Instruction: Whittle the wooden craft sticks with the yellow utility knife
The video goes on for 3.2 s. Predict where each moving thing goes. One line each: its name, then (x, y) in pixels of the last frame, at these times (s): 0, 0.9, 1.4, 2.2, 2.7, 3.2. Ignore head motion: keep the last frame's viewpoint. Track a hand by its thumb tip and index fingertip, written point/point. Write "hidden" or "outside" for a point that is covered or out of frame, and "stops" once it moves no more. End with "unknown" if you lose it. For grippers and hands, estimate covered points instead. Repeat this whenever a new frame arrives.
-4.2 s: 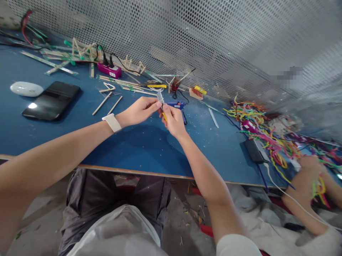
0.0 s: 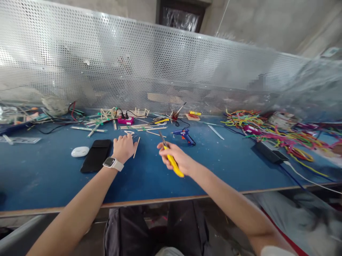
yellow utility knife: (171, 159) (159, 126) stops
long wooden stick: (125, 146) (125, 146) (125, 146) (125, 146) (123, 145) (131, 141)
right hand: (156, 152)/(157, 150) (123, 192)/(95, 205) unknown

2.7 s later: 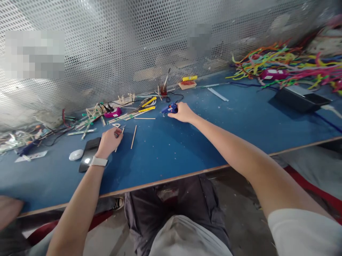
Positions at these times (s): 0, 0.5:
long wooden stick: (120, 139) (126, 133)

